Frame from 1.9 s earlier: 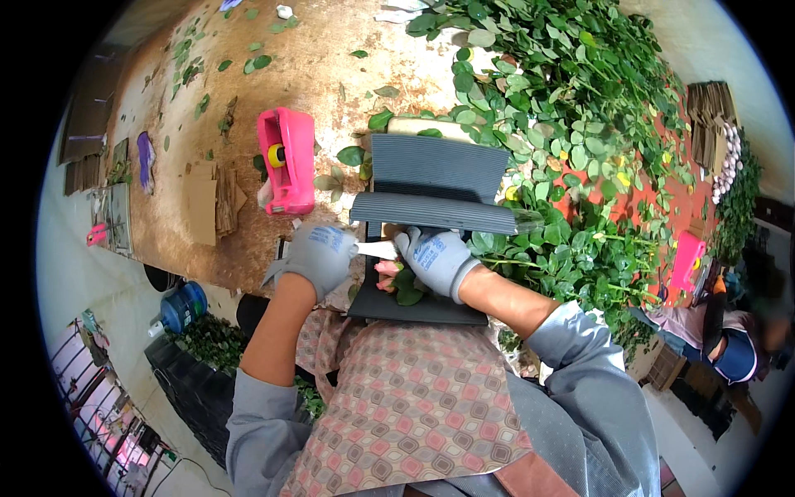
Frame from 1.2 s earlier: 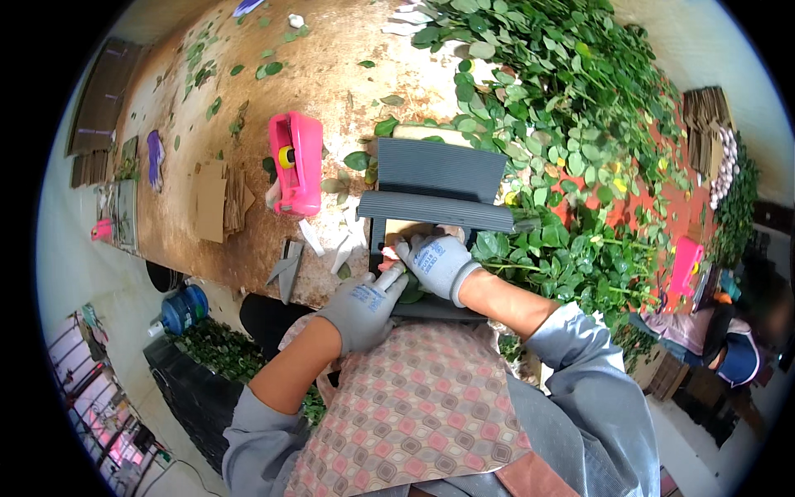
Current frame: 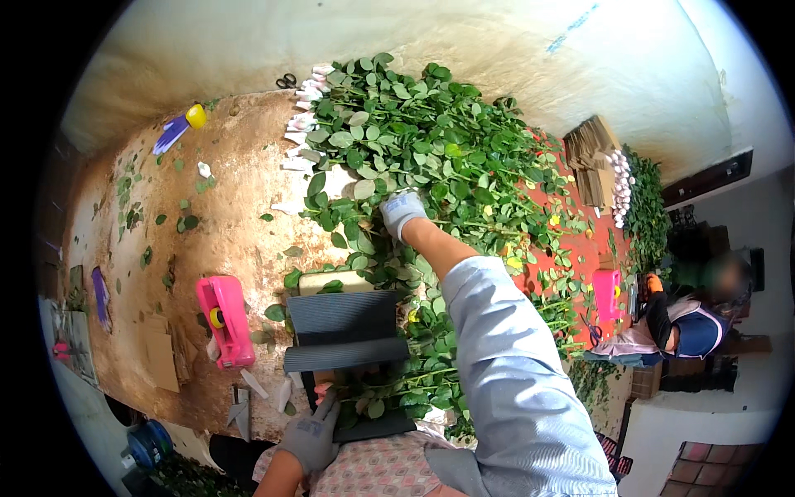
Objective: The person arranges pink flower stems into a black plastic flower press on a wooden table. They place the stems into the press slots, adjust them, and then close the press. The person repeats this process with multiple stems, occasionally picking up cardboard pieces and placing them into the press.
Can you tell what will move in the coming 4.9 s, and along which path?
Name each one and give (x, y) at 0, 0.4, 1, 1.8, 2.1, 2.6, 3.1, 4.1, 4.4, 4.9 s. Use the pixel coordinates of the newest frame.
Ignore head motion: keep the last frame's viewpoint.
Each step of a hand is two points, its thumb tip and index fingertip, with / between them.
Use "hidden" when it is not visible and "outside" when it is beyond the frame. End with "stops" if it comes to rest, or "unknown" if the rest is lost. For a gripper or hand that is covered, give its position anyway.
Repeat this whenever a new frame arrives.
pink rose stem: (379, 209) (369, 328) (404, 355) (402, 368) (401, 368) (389, 376) stops
pink rose stem: hidden hidden hidden hidden hidden hidden (378, 157) (512, 70) (408, 337) (398, 344)
white bud sleeve: (289, 206) (238, 386) (317, 374) (325, 373) (297, 374) (256, 374) stops
white bud sleeve: hidden hidden hidden hidden hidden hidden (299, 163) (289, 316) (298, 398) (321, 368)
left hand: (333, 443)/(335, 404) (338, 440)/(337, 400) (340, 433)/(339, 395) (308, 384)/(302, 374) (274, 387)/(264, 380) (322, 418)/(334, 392) (321, 424)/(331, 392) (323, 411)/(333, 386) (327, 411)/(332, 385) (326, 411)/(338, 382)
right hand: (389, 212)/(389, 206) (420, 325)/(407, 310) (429, 371)/(424, 357) (341, 365)/(334, 355) (338, 371)/(334, 359) (328, 387)/(322, 375) (377, 162)/(379, 149) (576, 118)/(554, 83) (424, 355)/(400, 335) (408, 365)/(406, 351)

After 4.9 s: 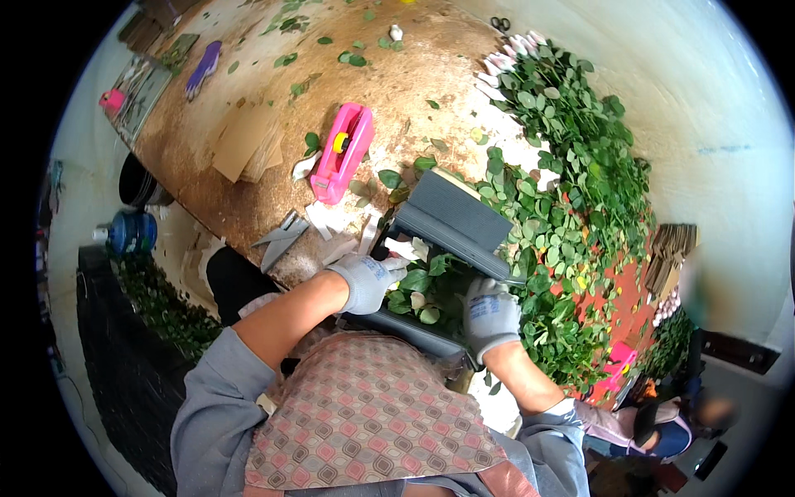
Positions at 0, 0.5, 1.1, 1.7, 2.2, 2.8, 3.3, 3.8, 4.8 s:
flat black corrugated sheet: (457, 211) (457, 211) (457, 211) (457, 211) (461, 208) (472, 304) (422, 271) (418, 278) (415, 277)
white bud sleeve: (404, 248) (400, 235) (376, 234) (356, 234) (356, 234) (356, 234) (356, 234) (356, 234) (324, 234)
left hand: (374, 290)/(402, 273) (389, 274)/(405, 258) (343, 223)/(343, 218) (384, 286)/(401, 271) (355, 243)/(370, 227) (386, 279)/(393, 272) (376, 305)/(389, 286) (376, 300)/(384, 286) (314, 235)/(320, 224)
right hand: (476, 298)/(482, 286) (428, 261)/(429, 245) (424, 260)/(422, 240) (415, 258)/(420, 242) (495, 228)/(501, 211) (549, 291)/(504, 279) (394, 290)/(404, 278) (393, 289)/(404, 280) (384, 294)/(402, 280)

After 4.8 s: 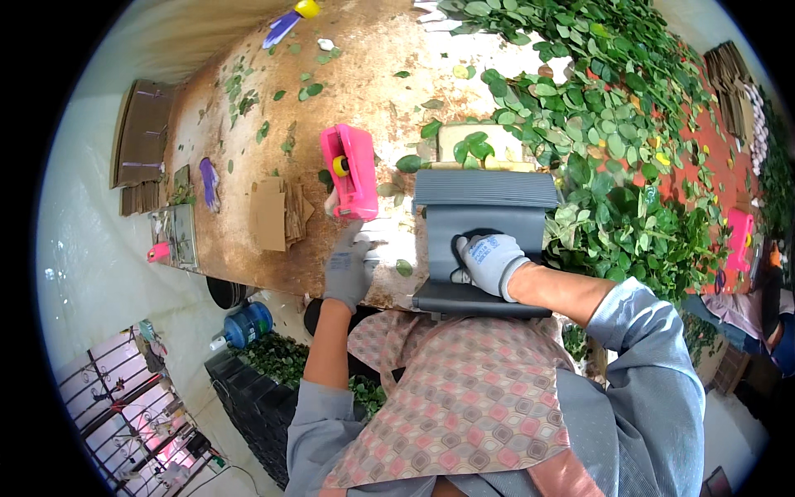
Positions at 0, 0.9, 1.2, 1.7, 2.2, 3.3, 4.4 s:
flat black corrugated sheet: (484, 240) (485, 240) (484, 236) (482, 244) (483, 241) (497, 234) (505, 229)
brown cardboard piece: (271, 214) (271, 214) (271, 214) (271, 214) (274, 213) (454, 243) (462, 237)
left hand: (372, 255)/(370, 244) (307, 335)/(289, 321) (460, 303)/(459, 283) (309, 222)/(284, 210) (296, 236)/(264, 220) (447, 249)/(447, 245) (450, 304)/(452, 294)
right hand: (458, 275)/(470, 251) (457, 271)/(468, 249) (459, 267)/(469, 247) (460, 276)/(473, 254) (460, 278)/(472, 255) (477, 273)/(481, 259) (472, 247)/(461, 226)

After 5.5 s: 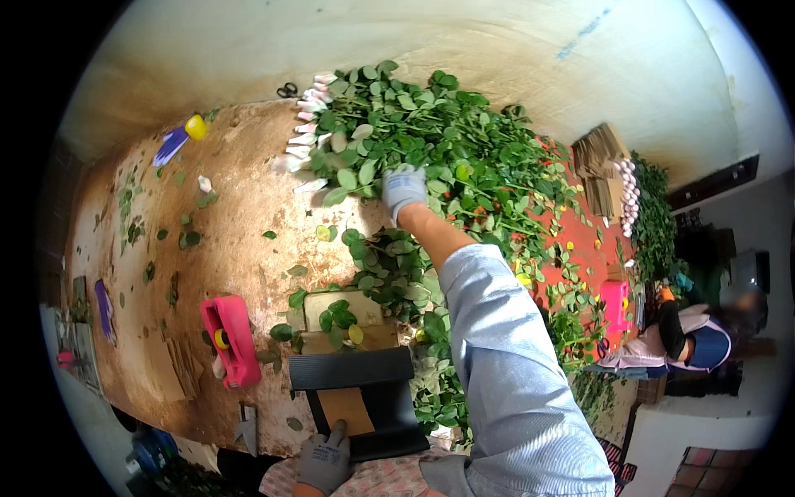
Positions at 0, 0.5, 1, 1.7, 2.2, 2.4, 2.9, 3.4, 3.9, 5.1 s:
pink rose stem: (391, 183) (381, 382) (421, 388) (414, 414) (409, 412) (408, 412) (412, 422) stops
pink rose stem: hidden hidden hidden hidden hidden hidden hidden (403, 165) (412, 170) (406, 416)
white bud sleeve: (311, 186) (246, 452) (335, 402) (337, 431) (270, 420) (283, 429) stops
white bud sleeve: hidden hidden hidden hidden hidden hidden hidden (316, 176) (314, 176) (333, 417)
left hand: (348, 465)/(345, 442) (344, 448)/(346, 429) (347, 449)/(344, 437) (328, 436)/(325, 427) (265, 430)/(262, 417) (319, 456)/(318, 438) (346, 455)/(354, 437) (353, 457)/(356, 445) (350, 458)/(354, 442) (344, 447)/(350, 434)
right hand: (393, 189)/(395, 176) (416, 365)/(407, 349) (456, 397)/(451, 379) (365, 423)/(355, 417) (363, 422)/(355, 418) (360, 425)/(356, 421) (349, 377)/(336, 370) (409, 156)/(414, 145) (418, 175)/(420, 173) (378, 420)/(370, 407)

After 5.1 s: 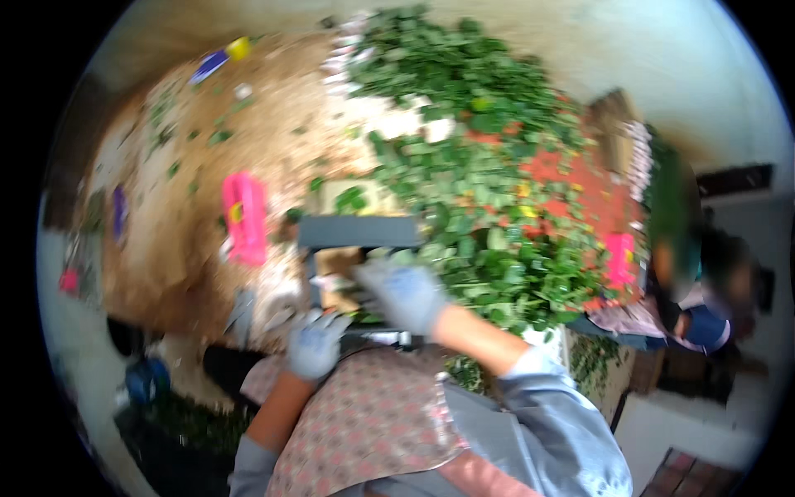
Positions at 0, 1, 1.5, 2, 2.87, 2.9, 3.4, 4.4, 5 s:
pink rose stem: (404, 292) (380, 302) (377, 301) (383, 293) (336, 298) stops
pink rose stem: hidden hidden hidden hidden (413, 75) (400, 77) (406, 212) (380, 285) (377, 285)
white bud sleeve: (330, 283) (324, 302) (292, 286) stops
white bud sleeve: hidden hidden hidden (343, 82) (339, 67) (317, 74) (279, 199) (332, 289) (330, 290)
left hand: (337, 335)/(344, 321) (308, 309)/(305, 297) (342, 350)/(348, 324) (335, 342)/(345, 318) (333, 350)/(341, 338) (334, 350)/(341, 337) (335, 338)/(343, 320) (341, 336)/(348, 318) (299, 292)/(298, 287)
right hand: (376, 294)/(369, 279) (350, 301)/(341, 287) (353, 305)/(345, 296) (353, 289)/(345, 281) (424, 76)/(422, 71) (420, 81)/(418, 75) (440, 218)/(433, 204) (357, 285)/(350, 277) (359, 281)/(339, 267)

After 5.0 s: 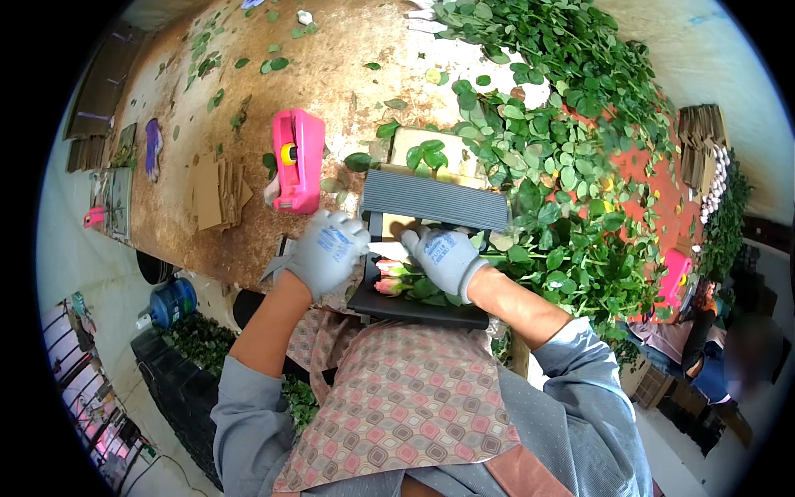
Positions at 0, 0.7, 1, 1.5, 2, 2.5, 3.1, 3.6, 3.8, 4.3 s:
pink rose stem: (441, 257) (433, 257) (430, 259) (428, 247) (428, 253) (432, 259) (400, 248) (422, 252) (431, 255) (419, 253)
white bud sleeve: (386, 250) (315, 260) stops
left hand: (352, 252)/(351, 246) (377, 309)/(401, 273) (382, 307)/(401, 276) (393, 308)/(407, 285) (393, 304)/(406, 282) (392, 305)/(405, 284) (383, 300)/(404, 277) stops
right hand: (422, 249)/(403, 228) (416, 256)/(409, 247) (418, 260)/(410, 247) (430, 255)/(420, 231) (437, 256)/(422, 236) (438, 263)/(426, 242) (421, 260)/(417, 243) (428, 260)/(426, 238) (434, 263)/(434, 243) (435, 264)/(434, 242)

